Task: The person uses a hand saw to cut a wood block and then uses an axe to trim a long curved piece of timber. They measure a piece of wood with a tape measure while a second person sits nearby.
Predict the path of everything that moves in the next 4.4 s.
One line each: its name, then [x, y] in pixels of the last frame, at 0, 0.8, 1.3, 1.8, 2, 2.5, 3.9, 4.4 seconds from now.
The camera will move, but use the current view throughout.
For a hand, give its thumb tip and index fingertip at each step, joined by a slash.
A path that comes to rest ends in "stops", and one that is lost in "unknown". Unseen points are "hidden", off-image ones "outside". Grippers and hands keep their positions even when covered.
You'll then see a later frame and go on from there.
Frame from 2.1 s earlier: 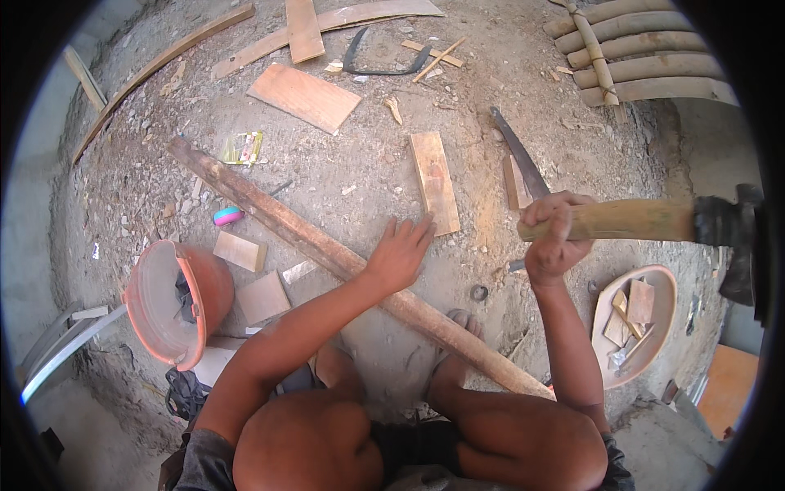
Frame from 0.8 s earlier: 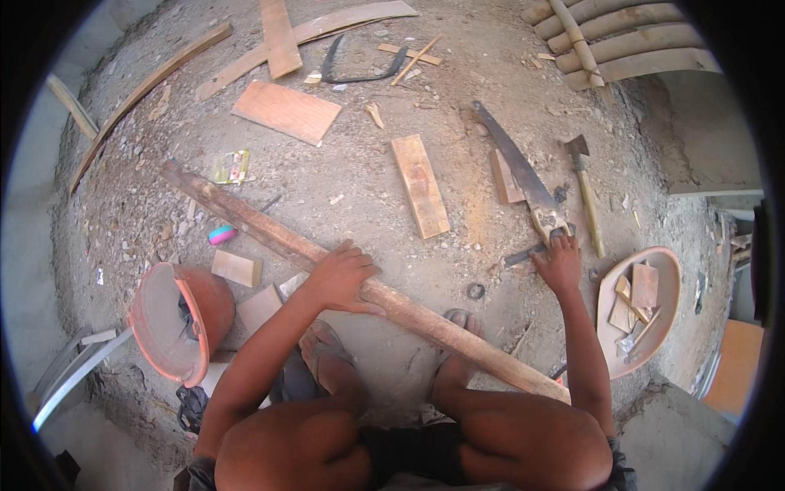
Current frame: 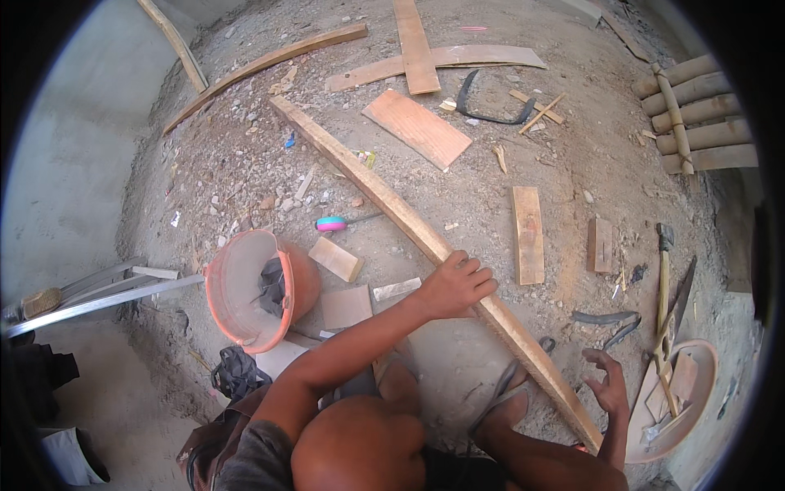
long rough timber: [448, 260] [514, 239] [710, 169] [605, 305] [581, 289] [494, 221] [458, 202] [458, 202]
pink and teal tape measure: [331, 223] [331, 223] [331, 223] [331, 223] [331, 223] [331, 223] [482, 275] [514, 321]
left hand: [474, 305]/[486, 285] [395, 186]/[341, 152] [565, 313]/[568, 226] [536, 310]/[547, 259] [523, 293]/[541, 245] [449, 229]/[419, 194] [477, 255]/[486, 258] [495, 313]/[498, 311]
right hand: [584, 376]/[589, 357] [566, 276]/[575, 241] [683, 260]/[708, 209] unknown

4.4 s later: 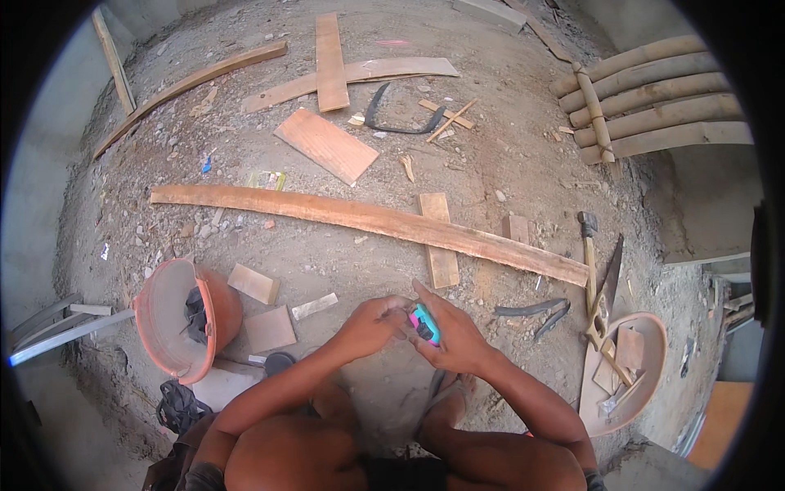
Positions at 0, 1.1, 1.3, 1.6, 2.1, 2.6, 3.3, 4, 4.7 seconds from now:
long rough timber: [374, 218] [374, 218] [374, 218] [374, 218] [374, 218] [374, 218] [388, 228] [348, 223] [344, 232]
pink and teal tape measure: [424, 324] [567, 341] [563, 333] [610, 340] [592, 324] [600, 299] [594, 299] [561, 261] [545, 267]
left hand: [408, 319]/[412, 316] [298, 224]/[304, 225] [270, 216]/[276, 216] [227, 207]/[231, 210] [240, 204]/[244, 209] [270, 219]/[268, 214] [348, 237]/[360, 201] [277, 237]/[287, 208] [365, 272]/[376, 241]
right hand: [418, 337]/[419, 279] [563, 317]/[564, 322] [557, 310]/[556, 311] [610, 317]/[611, 321] [590, 303]/[591, 307] [593, 286]/[595, 285] [585, 283]/[584, 278] [547, 244]/[547, 242] [532, 252]/[532, 251]

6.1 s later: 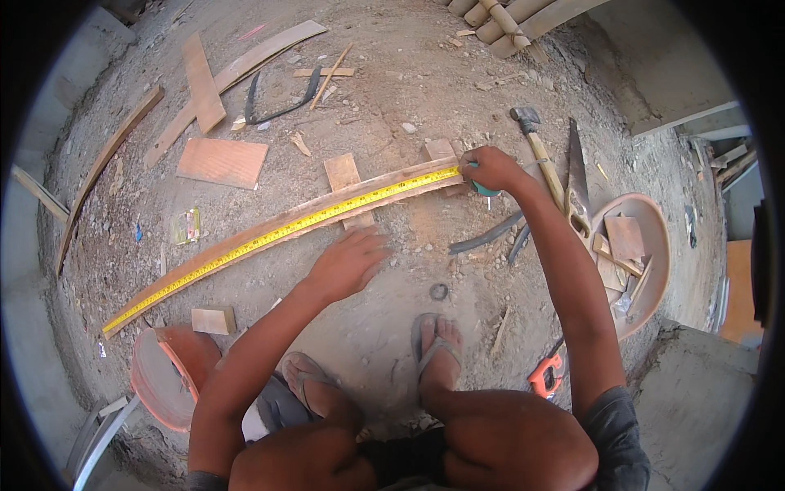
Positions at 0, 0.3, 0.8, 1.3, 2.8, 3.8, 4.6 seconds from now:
hand saw with wooden handle: [578, 184] [578, 184] [578, 184] [584, 183] [457, 239] [461, 240] [475, 243]
pink and teal tape measure: [483, 184] [477, 180] [462, 194] [445, 209] stops
left hand: [374, 270]/[387, 254] [370, 225]/[377, 204] [394, 176]/[387, 165] [407, 178]/[400, 168] [411, 177]/[405, 164] [413, 177]/[407, 164] [407, 195]/[407, 163]
right hand: [463, 171]/[465, 171] [458, 173]/[461, 167] [452, 173]/[449, 160] [557, 226]/[573, 212] [482, 319]/[481, 301] [485, 319]/[481, 310] [488, 313]/[481, 301]

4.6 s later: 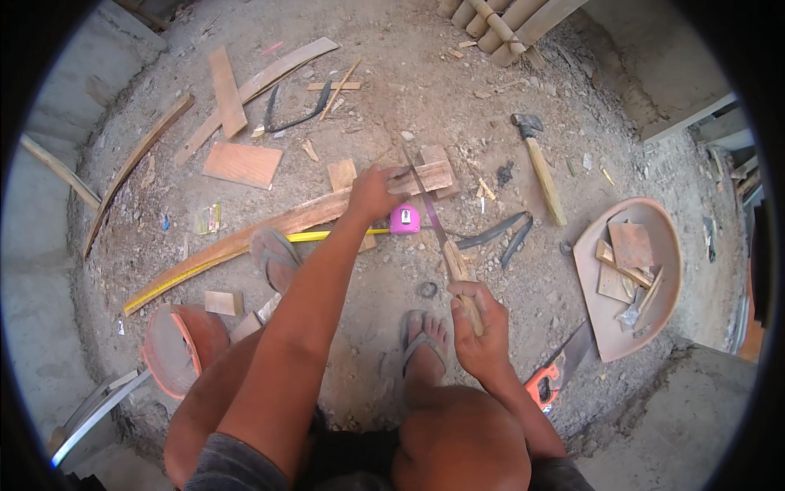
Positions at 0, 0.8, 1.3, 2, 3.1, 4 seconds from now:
pink and teal tape measure: [405, 220] [407, 212] [399, 222] [296, 266] stops
left hand: [404, 198]/[405, 168] [405, 237]/[413, 206] [401, 236]/[391, 211] [340, 292]/[317, 264] [360, 242]/[339, 235] [404, 174]/[399, 171]
right hand: [458, 304]/[451, 293] [466, 308]/[458, 298] [459, 308]/[453, 299] [455, 310]/[450, 302] [459, 313]/[454, 304] [444, 317]/[448, 291]

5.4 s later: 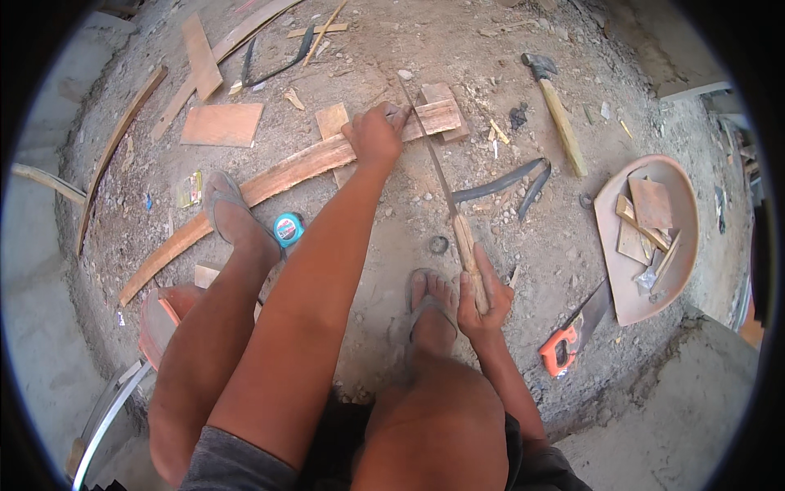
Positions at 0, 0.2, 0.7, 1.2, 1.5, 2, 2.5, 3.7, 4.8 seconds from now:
hand saw with wooden handle: [449, 199] [446, 181] [437, 151] [417, 122] [422, 123] [420, 117] [425, 127] [433, 132] [427, 110]
left hand: [407, 109]/[395, 115] [408, 111]/[398, 119] [414, 110]/[403, 119] [405, 122]/[391, 117] [417, 148]/[401, 115] [416, 149]/[402, 114] [410, 140]/[400, 112] stops
right hand: [465, 273]/[477, 241] [463, 252]/[474, 219] [454, 219]/[464, 184] [438, 177]/[451, 145] [442, 189]/[454, 160] [444, 168]/[454, 151] [440, 192]/[450, 153] [445, 193]/[454, 152] [446, 167]/[455, 132]

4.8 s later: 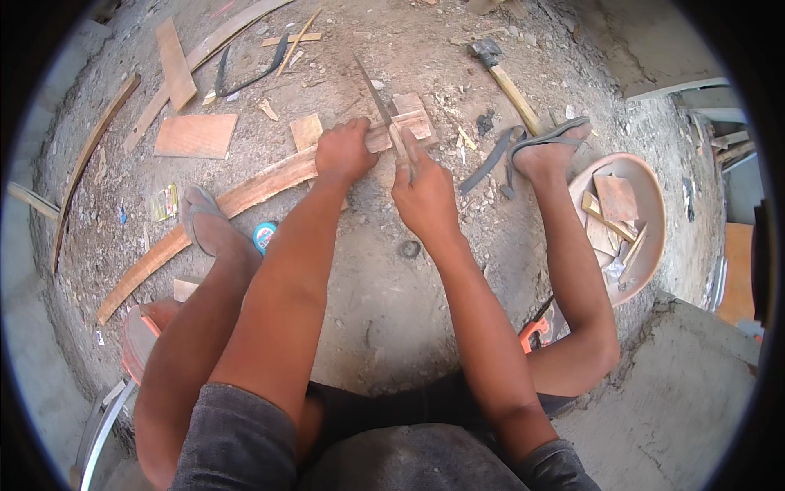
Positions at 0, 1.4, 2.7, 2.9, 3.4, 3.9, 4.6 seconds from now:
hand saw with wooden handle: [389, 123] [405, 201] [405, 216] [391, 118] [388, 129] [394, 166] [384, 125]
right hand: [408, 177]/[416, 143] [431, 258]/[429, 215] [433, 273]/[435, 236] [414, 169]/[417, 137] [412, 192]/[415, 159] [422, 222]/[424, 187] [400, 163]/[404, 135]

